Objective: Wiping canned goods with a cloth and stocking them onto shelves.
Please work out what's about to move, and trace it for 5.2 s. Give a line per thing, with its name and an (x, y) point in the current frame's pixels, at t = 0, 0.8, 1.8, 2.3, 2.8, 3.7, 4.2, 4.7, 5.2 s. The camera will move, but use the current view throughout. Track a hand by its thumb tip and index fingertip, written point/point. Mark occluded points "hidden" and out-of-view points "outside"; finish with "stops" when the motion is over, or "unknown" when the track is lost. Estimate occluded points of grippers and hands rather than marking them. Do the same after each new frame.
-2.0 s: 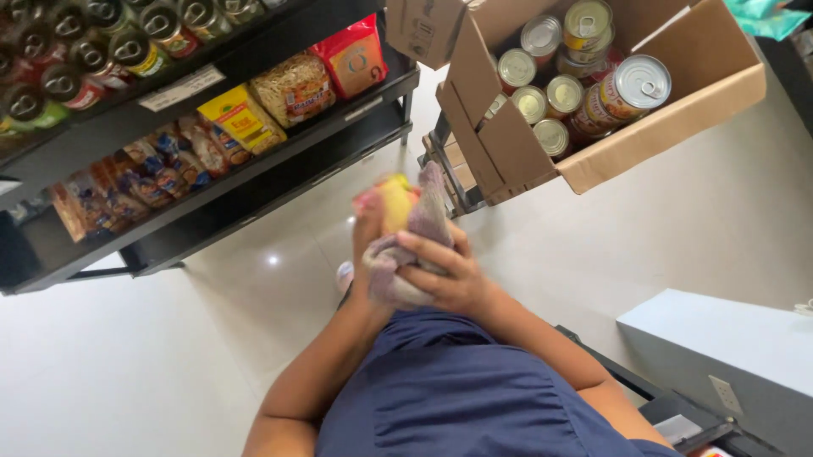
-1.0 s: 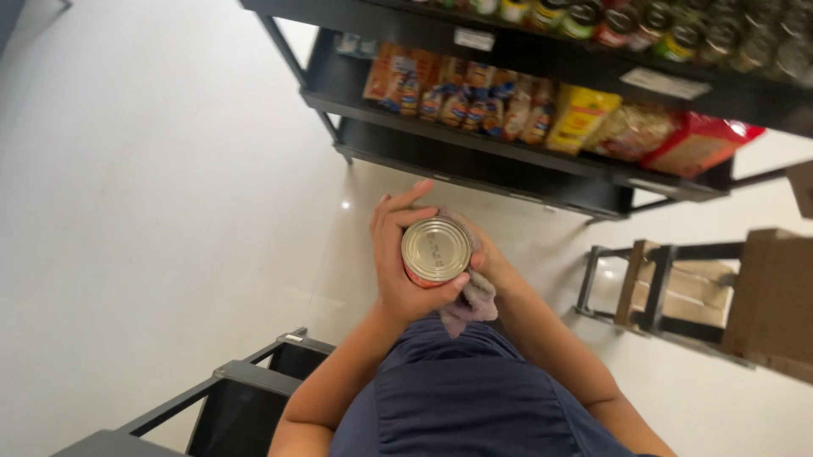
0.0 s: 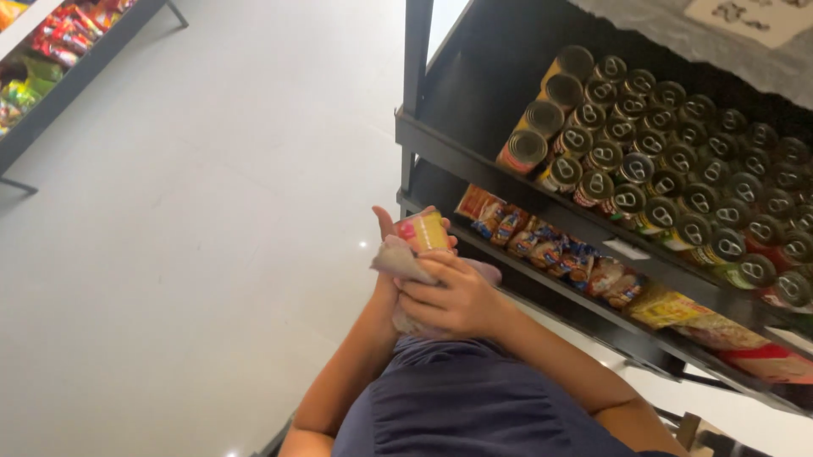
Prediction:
purple-grey cloth: (409, 269) (453, 229) (517, 230) (577, 404) outside outside outside outside outside
yellow and orange labelled can: (423, 234) (452, 161) (500, 124) (500, 124) hidden hidden hidden hidden hidden
left hand: (372, 209)/(431, 210) (472, 190)/(471, 143) (509, 210)/(514, 189) (581, 406)/(596, 383) outside outside outside outside outside
right hand: (415, 317)/(408, 301) (462, 204)/(487, 181) (538, 220)/(549, 221) (622, 415)/(622, 414) outside outside outside outside outside

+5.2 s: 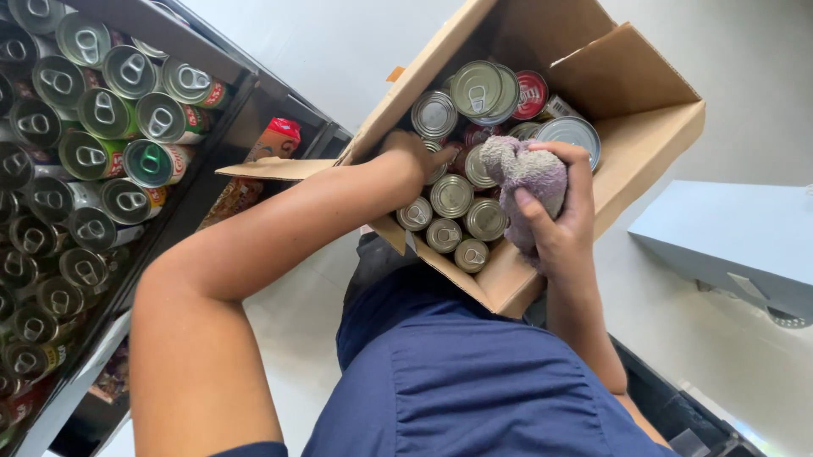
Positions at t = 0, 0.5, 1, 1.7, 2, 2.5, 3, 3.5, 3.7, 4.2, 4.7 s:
purple-grey cloth: (527, 182) (554, 186) (575, 184) (565, 242) (495, 290) (523, 392) outside outside outside outside outside
yellow and orange labelled can: (429, 155) (443, 163) (498, 209) (522, 334) (480, 305) outside outside outside outside outside outside
left hand: (392, 194)/(456, 146) (405, 193)/(465, 146) (455, 219)/(524, 178) (474, 304)/(488, 184) (464, 243)/(476, 198) (525, 427)/(525, 249) outside/(525, 348) outside outside outside outside
right hand: (518, 192)/(537, 152) (552, 193)/(575, 155) (579, 201)/(602, 159) (598, 276)/(582, 193) (466, 322)/(490, 290) (530, 421)/(502, 357) outside/(498, 444) outside outside outside outside

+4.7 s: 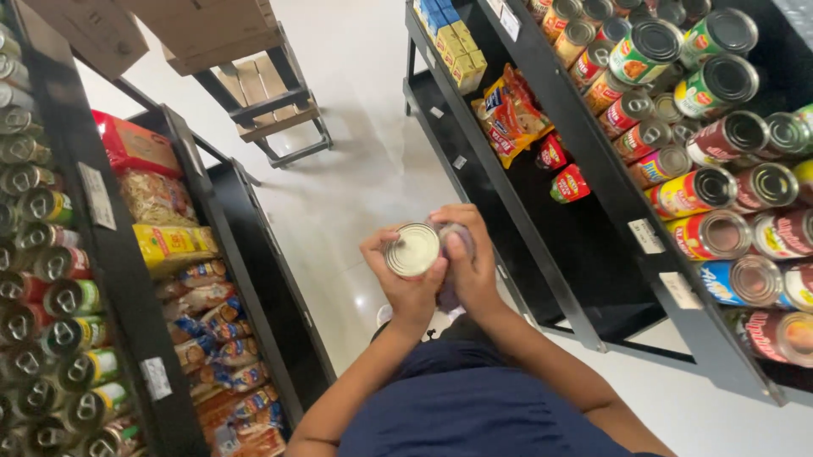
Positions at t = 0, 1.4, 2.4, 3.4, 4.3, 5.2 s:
purple-grey cloth: (455, 254) outside (454, 438) outside outside outside
yellow and orange labelled can: (413, 251) (466, 456) (404, 447) outside outside outside
left hand: (443, 256)/(396, 230) outside/(406, 434) outside/(379, 412) outside outside outside
right hand: (448, 239)/(438, 221) (511, 450)/(431, 381) (448, 427)/(434, 403) outside outside outside

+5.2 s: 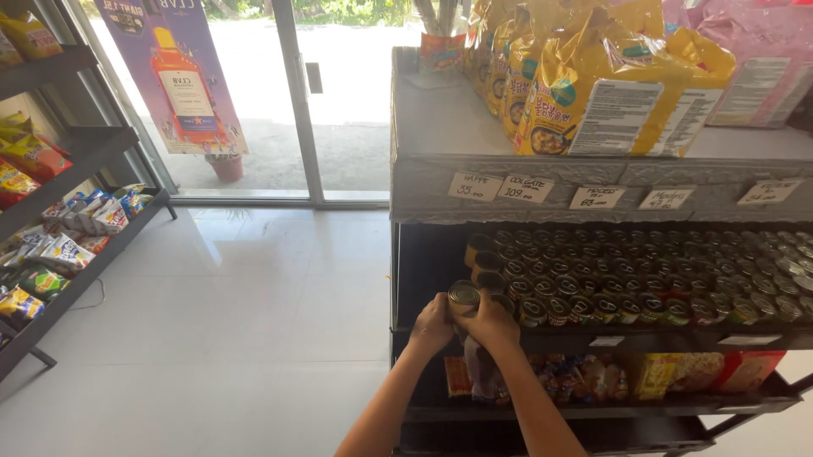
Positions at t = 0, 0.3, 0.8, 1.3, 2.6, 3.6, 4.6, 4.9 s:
purple-grey cloth: (480, 366) (475, 363) (475, 375) (480, 377) outside outside outside outside
left hand: (450, 317)/(450, 300) (457, 320)/(448, 291) (452, 321)/(448, 309) (465, 315)/(459, 296) outside outside outside outside
right hand: (447, 315)/(486, 291) (451, 314)/(482, 288) (454, 321)/(482, 308) (477, 334)/(481, 317) outside outside outside outside

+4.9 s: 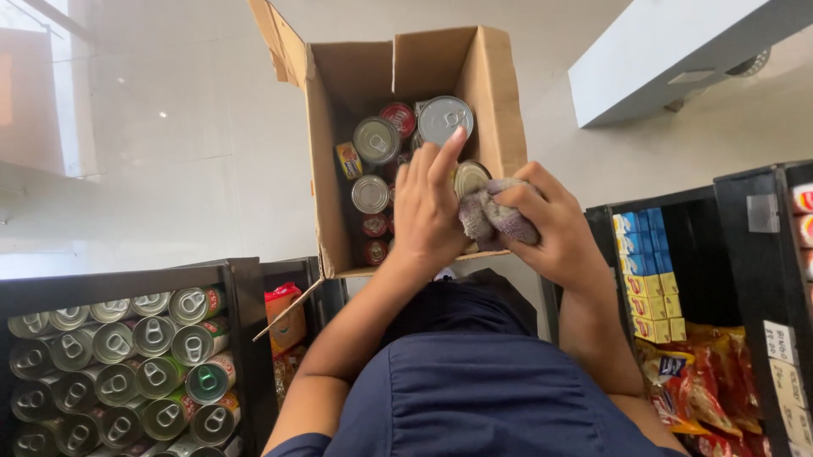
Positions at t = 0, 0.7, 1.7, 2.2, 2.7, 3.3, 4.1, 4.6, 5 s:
purple-grey cloth: (495, 213) (522, 231) (687, 321) (656, 273) (559, 339) (521, 401) outside outside outside
yellow and orange labelled can: (469, 183) hidden (676, 271) (575, 294) (556, 284) (475, 397) outside outside outside
left hand: (488, 193)/(452, 132) (517, 259)/(527, 177) (707, 280)/(682, 236) (588, 243)/(603, 237) (533, 265)/(545, 254) (431, 391)/(480, 374) outside outside outside
right hand: (498, 236)/(503, 200) (491, 251)/(506, 215) (635, 343)/(686, 316) (646, 256)/(685, 232) (527, 358)/(552, 367) (500, 428)/(500, 447) outside outside outside

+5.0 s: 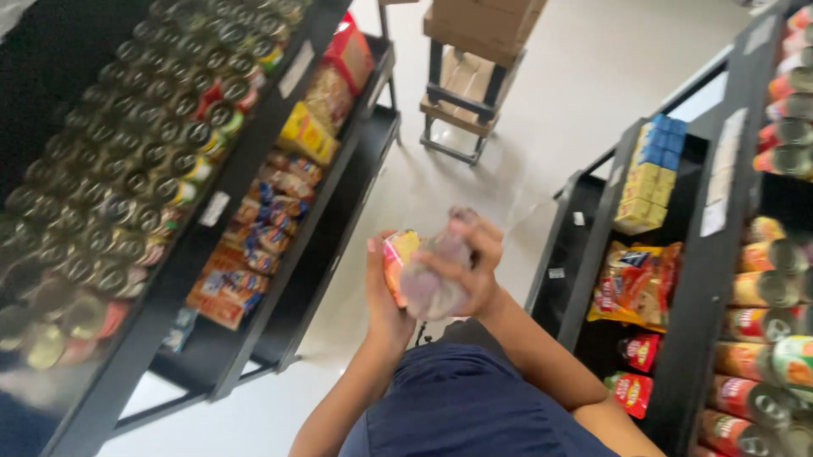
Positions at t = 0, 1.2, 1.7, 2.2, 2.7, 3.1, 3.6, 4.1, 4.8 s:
purple-grey cloth: (438, 273) outside (92, 414) (103, 417) outside (100, 396) outside (156, 427) (136, 346)
yellow and orange labelled can: (401, 264) outside outside outside outside outside outside (64, 424) (29, 368)
left hand: (366, 243)/(398, 234) outside (134, 442)/outside outside (150, 442)/(58, 445) outside outside/(94, 454) (86, 417)/(3, 423) (66, 324)/(18, 339)
right hand: (410, 279)/(418, 253) outside/(91, 450) (47, 427)/(40, 410) (81, 430)/(57, 404) outside (83, 395)/(84, 387) outside outside/(32, 406) (57, 385)/(4, 324)

